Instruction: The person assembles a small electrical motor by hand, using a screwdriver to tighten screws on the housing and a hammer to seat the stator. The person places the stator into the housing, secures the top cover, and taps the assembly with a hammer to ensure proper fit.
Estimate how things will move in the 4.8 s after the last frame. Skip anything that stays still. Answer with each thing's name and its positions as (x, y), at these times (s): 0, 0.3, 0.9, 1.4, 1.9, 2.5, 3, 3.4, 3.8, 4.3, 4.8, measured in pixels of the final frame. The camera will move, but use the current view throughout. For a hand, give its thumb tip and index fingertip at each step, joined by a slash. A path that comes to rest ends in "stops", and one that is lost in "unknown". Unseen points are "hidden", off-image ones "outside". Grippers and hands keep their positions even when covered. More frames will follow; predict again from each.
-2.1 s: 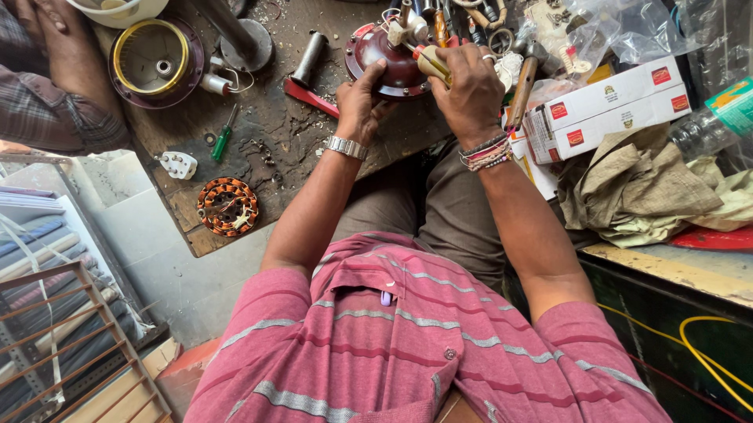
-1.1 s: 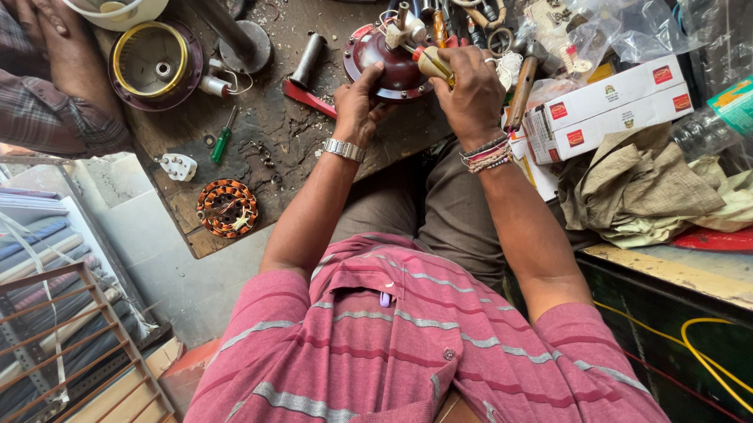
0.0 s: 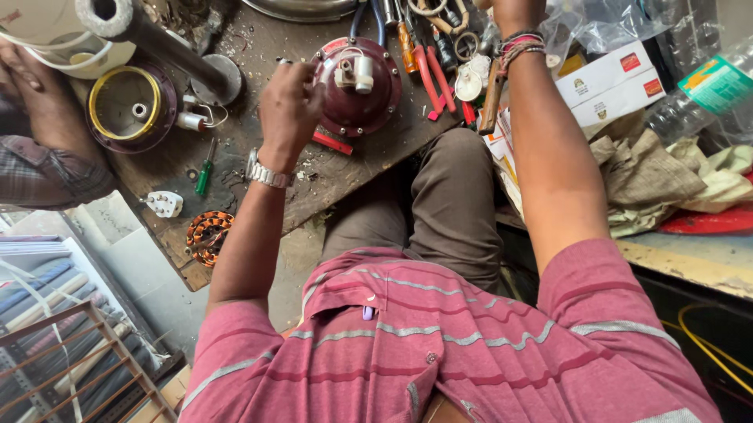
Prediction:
yellow screwdriver: (482, 75) (457, 100) (418, 138) (426, 140) (428, 140) (426, 141) stops
left hand: (321, 84)/(313, 72) (350, 73)/(348, 64) (353, 53)/(334, 70) (353, 61)/(341, 66) (348, 60)/(336, 71) (353, 61)/(341, 66) (328, 64)/(332, 49) (325, 123)/(325, 130) (362, 131)/(371, 134) (361, 126)/(353, 124) (357, 127)/(346, 120)

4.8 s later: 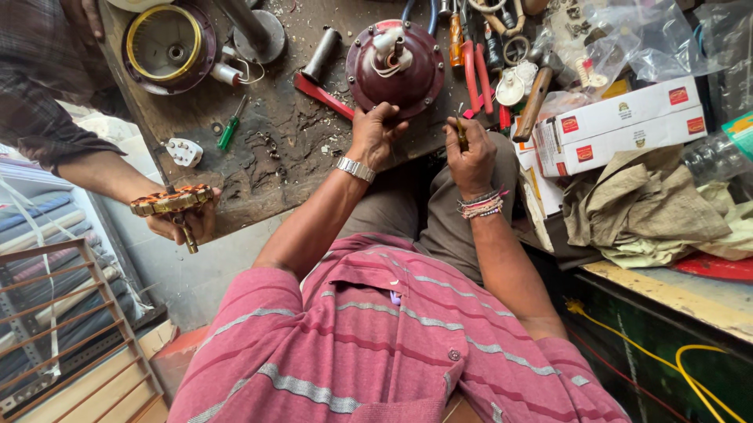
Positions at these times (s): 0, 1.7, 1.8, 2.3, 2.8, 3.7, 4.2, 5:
maroon domed motor assembly with white capacitor: (394, 68) outside outside outside outside hidden hidden hidden
yellow screwdriver: (461, 134) (481, 92) (480, 93) (480, 96) (473, 116) (505, 121) (519, 106) (603, 122)
red-handled flat tool: (324, 96) (324, 96) (324, 96) (324, 96) (340, 80) (448, 91) (489, 48) (489, 48)
left hand: (391, 105)/(381, 97) outside outside outside (387, 111)/(389, 98) (437, 145)/(454, 140) (433, 80)/(458, 57) (347, 110)/(350, 83)
right hand: (449, 125)/(453, 120) (461, 104)/(465, 98) (460, 103)/(464, 97) (456, 109)/(461, 103) (455, 114)/(460, 108) (483, 111)/(486, 108) (479, 106)/(488, 96) (591, 64)/(666, 29)

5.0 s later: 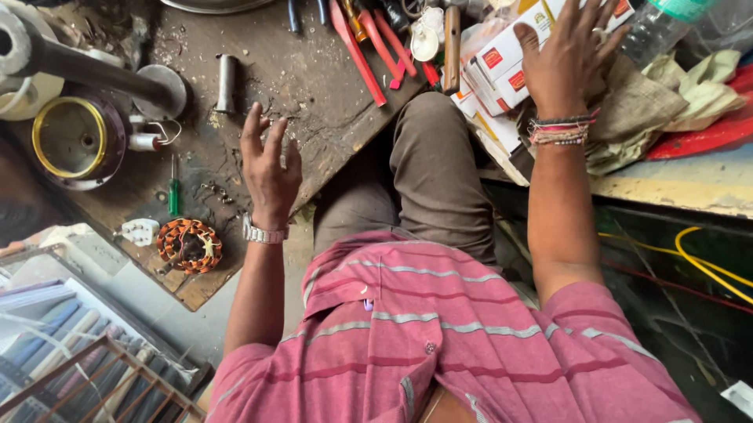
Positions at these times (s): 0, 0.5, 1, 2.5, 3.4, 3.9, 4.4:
yellow screwdriver: (509, 121) (575, 121) stops
open maroon housing with yellow ring: (75, 139) (75, 139) (144, 124) (362, 109) (359, 111) (338, 78) (302, 95)
left hand: (290, 145)/(283, 120) (135, 111)/(112, 98) (164, 118)/(151, 111) (336, 116)/(312, 99) (386, 145)/(381, 136) (324, 71)/(327, 62) (285, 47)/(286, 51)
right hand: (519, 36)/outside (385, 134)/(373, 123) (389, 124)/(384, 117) (404, 101)/(414, 79) (400, 103)/(409, 87) (417, 92)/(423, 75) (416, 93)/(420, 74)

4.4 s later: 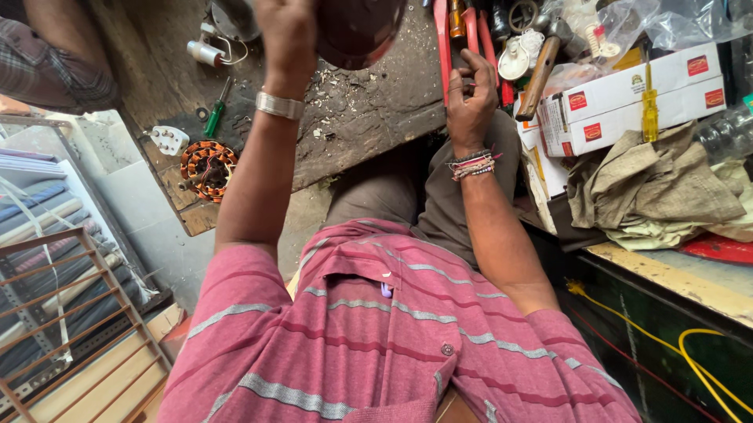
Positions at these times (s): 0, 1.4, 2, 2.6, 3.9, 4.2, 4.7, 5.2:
open maroon housing with yellow ring: (356, 26) (404, 77) (404, 80) (404, 76) (396, 79) (396, 78) (404, 78) (405, 84)
left hand: outside (371, 57)/(368, 53) (373, 54)/(367, 51) (373, 51)/(366, 57) (367, 83)/(355, 55) (366, 84)/(354, 57) (374, 77)/(368, 54) (374, 73)/(369, 59)
right hand: (455, 73)/(464, 54) (438, 80)/(451, 57) (434, 84)/(444, 60) (439, 79)/(447, 59) (432, 87)/(439, 57) (432, 88)/(437, 67) (441, 73)/(445, 60) (449, 72)/(457, 56)

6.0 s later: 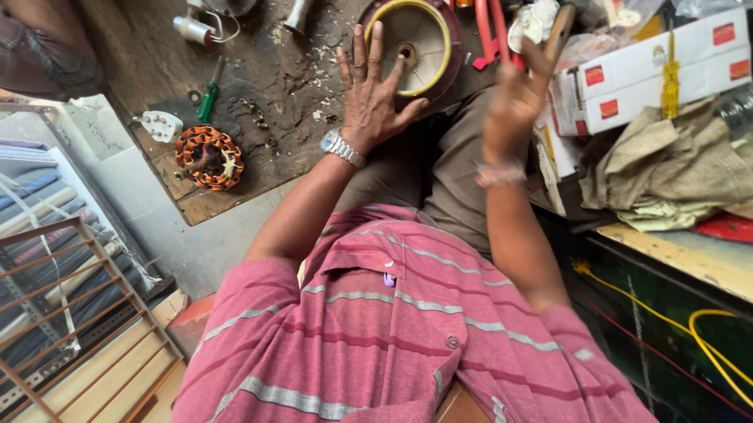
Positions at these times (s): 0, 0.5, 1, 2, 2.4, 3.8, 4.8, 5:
open maroon housing with yellow ring: (411, 48) (419, 50) (400, 52) (388, 45) outside outside stops
copper-wound stator: (209, 159) (209, 159) (209, 159) (167, 170) (154, 154) (402, 20) (419, 16) (417, 11)
left hand: (426, 99)/(403, 48) (431, 102)/(413, 59) (240, 130)/(210, 115) (193, 170)/(180, 169) (191, 167)/(180, 166) (393, 4)/(389, 9) (406, 60)/(410, 39) (415, 54)/(418, 42)
right hand: (514, 67)/(529, 46) (604, 149)/(656, 138) (430, 135)/(437, 112) (403, 87)/(389, 76) (355, 36)/(343, 28) (454, 41)/(450, 34) (430, 56)/(430, 47) (429, 53)/(432, 46)

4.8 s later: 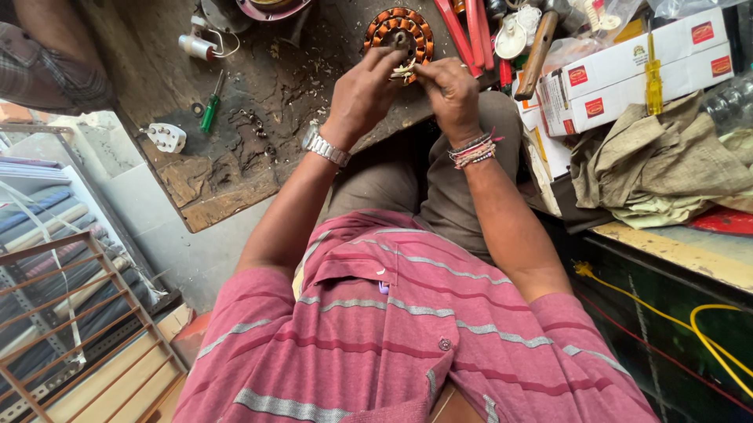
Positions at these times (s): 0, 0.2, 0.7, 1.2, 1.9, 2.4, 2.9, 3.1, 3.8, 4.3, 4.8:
left hand: (396, 79)/(399, 59) (404, 72)/(407, 61) (402, 60)/(400, 59) (408, 67)/(406, 62) (410, 67)/(407, 66) (406, 65)/(404, 62) (405, 63)/(400, 62) (408, 65)/(402, 60) (400, 65)/(398, 65) stops
right hand: (419, 74)/(419, 66) (418, 71)/(421, 65) (423, 69)/(426, 50) (424, 68)/(422, 64) (420, 69)/(419, 61) (417, 69)/(418, 57) (413, 74)/(419, 56) (415, 72)/(415, 67) (411, 78)/(418, 62) (411, 73)/(417, 69) (422, 72)/(423, 65)

